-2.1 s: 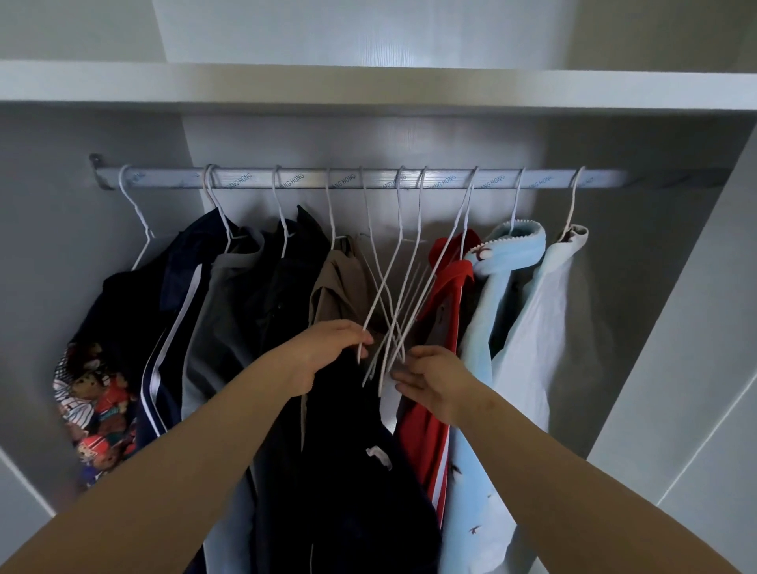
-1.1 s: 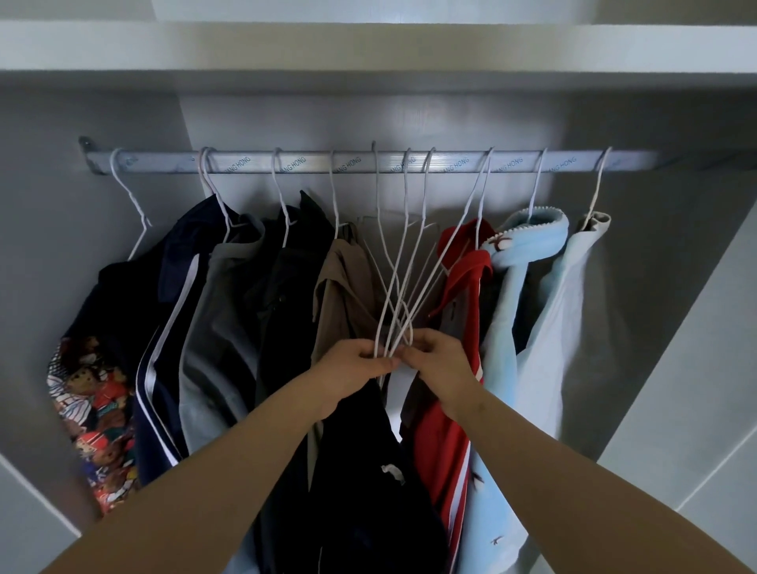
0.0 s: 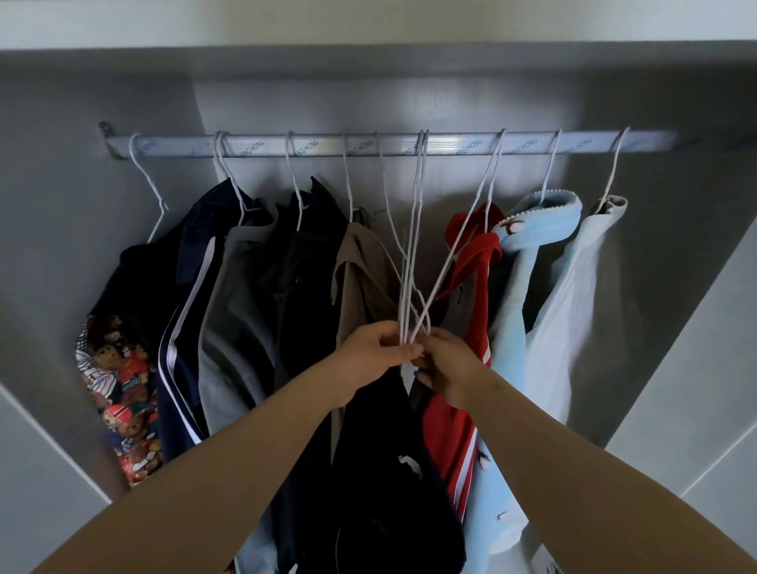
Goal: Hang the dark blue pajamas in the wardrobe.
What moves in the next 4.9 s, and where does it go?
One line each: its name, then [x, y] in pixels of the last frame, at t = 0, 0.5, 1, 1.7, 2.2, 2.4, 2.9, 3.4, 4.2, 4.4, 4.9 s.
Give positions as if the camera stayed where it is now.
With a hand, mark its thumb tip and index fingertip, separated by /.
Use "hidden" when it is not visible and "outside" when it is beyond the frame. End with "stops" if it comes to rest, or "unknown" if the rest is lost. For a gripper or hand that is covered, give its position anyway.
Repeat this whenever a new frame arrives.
dark blue pajama top: [393, 479] [367, 481] [379, 478] [404, 469] [374, 467] [360, 486] [386, 459] [385, 452] [372, 448] [360, 467] [305, 529]
white wire hanger: [400, 260] [413, 258] [413, 258] [406, 255] [389, 256] [395, 266] [394, 259] [381, 255] [401, 209] [425, 230] [407, 366]
pair of white wire hangers: [412, 260] [396, 266] [409, 256] [414, 249] [406, 250] [414, 259] [428, 258] [468, 261] [444, 290] stops
white wire hanger: [450, 258] [461, 260] [463, 255] [485, 273] [476, 250] stops
left hand: [420, 344]/[426, 335] [368, 337]/[379, 339] [408, 334]/[414, 329] [423, 318]/[428, 334] [393, 317]/[411, 333] [412, 335]/[425, 352] [418, 297]/[424, 311] [373, 314]/[378, 323] [376, 248]/[383, 272] [395, 274]/[394, 302] [326, 303]/[335, 305]
right hand: [407, 340]/[402, 335] [428, 331]/[424, 331] [425, 326]/[420, 330] [483, 345]/[477, 350] [404, 306]/[392, 306] [393, 296]/[388, 309] [412, 309]/[396, 312] [480, 301]/[470, 319] [407, 235]/[398, 248] [398, 227]/[411, 223] [379, 391]/[398, 375]

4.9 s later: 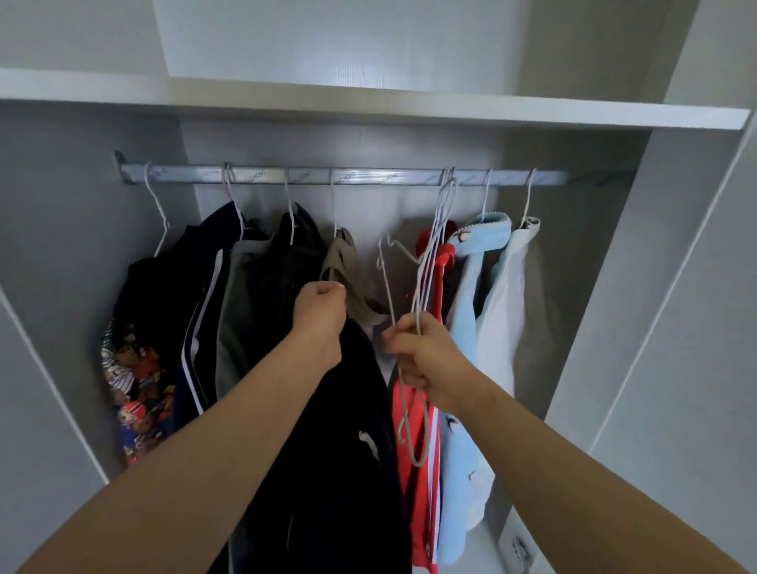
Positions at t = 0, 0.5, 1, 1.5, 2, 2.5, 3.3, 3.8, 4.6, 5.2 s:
dark blue pajama top: [337, 462] outside outside outside outside outside outside outside outside outside
white wire hanger: [405, 331] [518, 492] outside outside outside outside outside outside outside outside
left hand: [340, 290]/[349, 289] [521, 471]/[503, 469] outside outside outside outside outside outside outside outside
right hand: [386, 351]/[401, 334] [490, 528]/[512, 523] outside outside outside outside outside outside outside outside

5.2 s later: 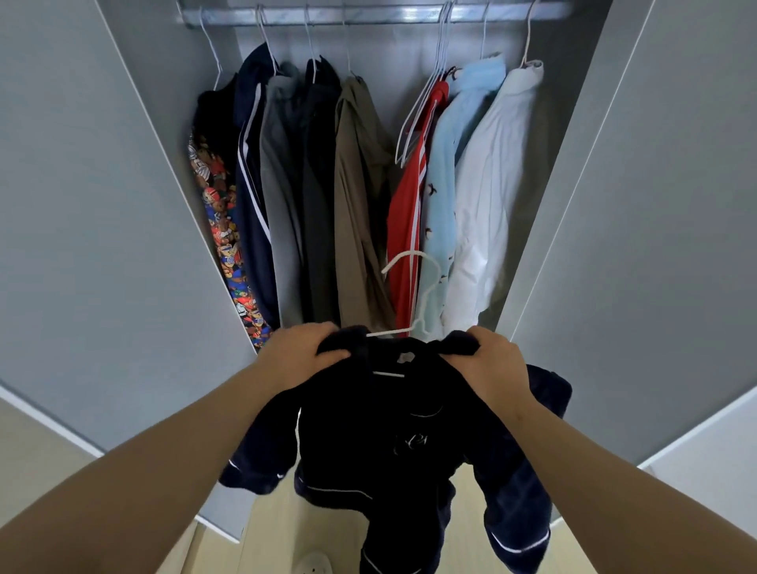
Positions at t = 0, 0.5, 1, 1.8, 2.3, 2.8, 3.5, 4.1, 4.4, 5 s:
dark blue pajama top: [396, 432] [416, 437] [399, 421] [412, 281] [362, 197] [373, 200] [368, 190] [357, 156] [375, 169] [369, 175]
white wire hanger: [408, 341] [417, 351] [413, 323] [375, 161] [349, 100] [392, 105] [390, 100] [363, 46] [361, 54] [362, 65]
brown garment on a hanger: [360, 207] [360, 207] [360, 207] [360, 207] [355, 160] [348, 158] [349, 140] [320, 113] [316, 101] [308, 71]
left hand: [349, 349]/[343, 338] [377, 345]/[368, 346] [359, 309]/[350, 319] [324, 177]/[331, 178] [355, 121]/[360, 111] [327, 139]/[324, 142] [348, 103]/[351, 96] [334, 105]/[340, 90] [342, 105]/[344, 85] [367, 93]/[370, 88]
right hand: [440, 347]/[456, 354] [447, 364]/[460, 364] [451, 332]/[464, 354] [394, 198]/[386, 204] [367, 145]/[360, 143] [401, 147]/[393, 146] [390, 152]/[380, 150] [380, 69]/[368, 71] [374, 82]/[376, 92] [390, 110]/[382, 107]

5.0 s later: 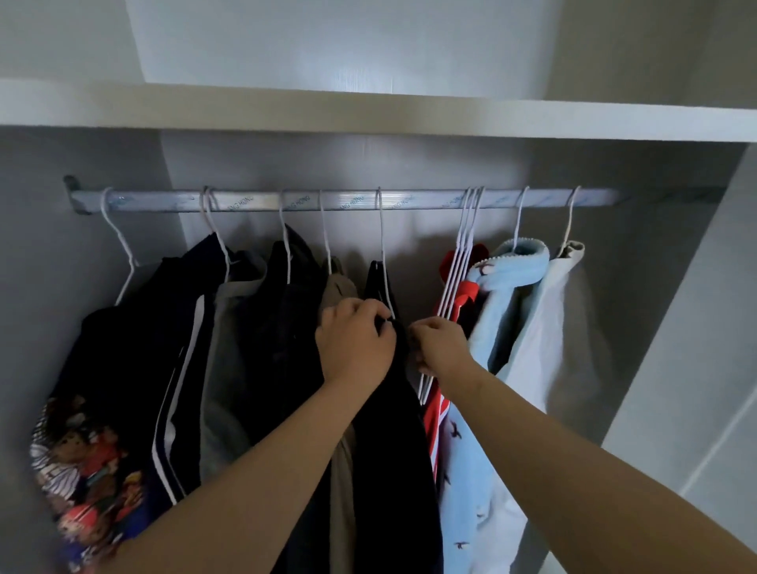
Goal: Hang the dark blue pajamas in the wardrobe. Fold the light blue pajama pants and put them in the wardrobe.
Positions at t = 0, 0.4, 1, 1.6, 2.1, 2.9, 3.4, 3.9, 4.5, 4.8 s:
dark blue pajama top: [396, 456] [375, 516] [375, 516] hidden hidden hidden hidden hidden hidden hidden
white wire hanger: [386, 296] [370, 295] hidden hidden hidden hidden hidden hidden hidden hidden
left hand: [384, 318]/[385, 306] [476, 410]/[487, 408] unknown
right hand: [415, 331]/[405, 331] [480, 444]/[470, 442] unknown

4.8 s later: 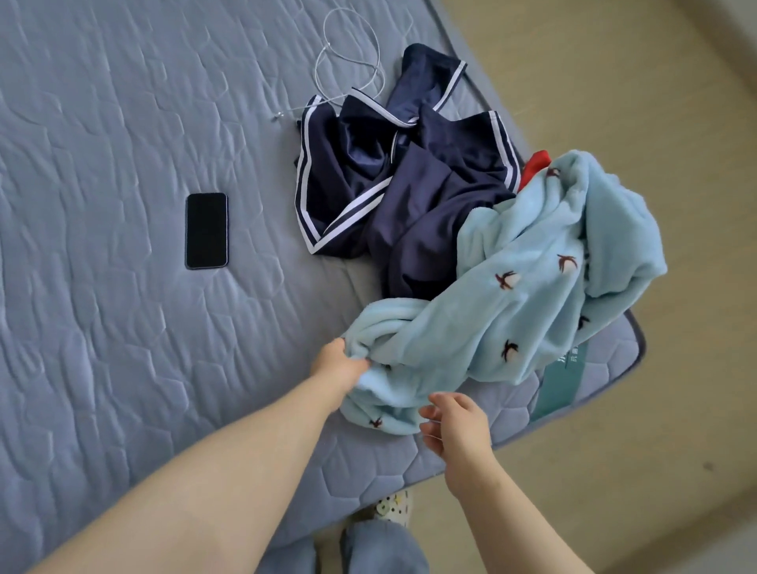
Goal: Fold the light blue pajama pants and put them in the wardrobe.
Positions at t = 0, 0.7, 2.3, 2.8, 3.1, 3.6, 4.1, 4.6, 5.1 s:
light blue pajama pants: [509, 296] [352, 290] hidden hidden hidden hidden hidden hidden hidden
left hand: [376, 356]/[356, 342] outside unknown
right hand: [434, 397]/[426, 400] outside unknown

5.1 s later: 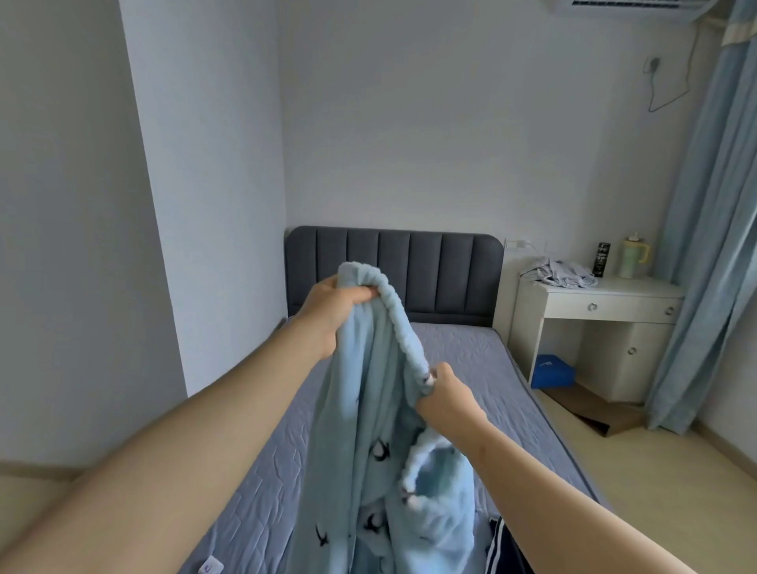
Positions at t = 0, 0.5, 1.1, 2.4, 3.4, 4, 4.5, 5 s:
light blue pajama pants: [378, 444] [354, 412] [359, 264] [374, 469] [359, 459] [368, 435] [378, 440] [369, 442]
left hand: [378, 286]/[378, 282] [334, 237]/[339, 247] [254, 48]/[282, 70] [338, 353]/[325, 323] [236, 328]/[251, 328] [312, 323]/[306, 335] [357, 323]/[354, 319] [382, 327]/[372, 294]
right hand: [424, 399]/[426, 388] [430, 361]/[434, 358] [489, 102]/[488, 95] [456, 361]/[472, 360] [444, 373]/[469, 371] [463, 320]/[459, 321] [407, 329]/[408, 325] [388, 302]/[368, 298]

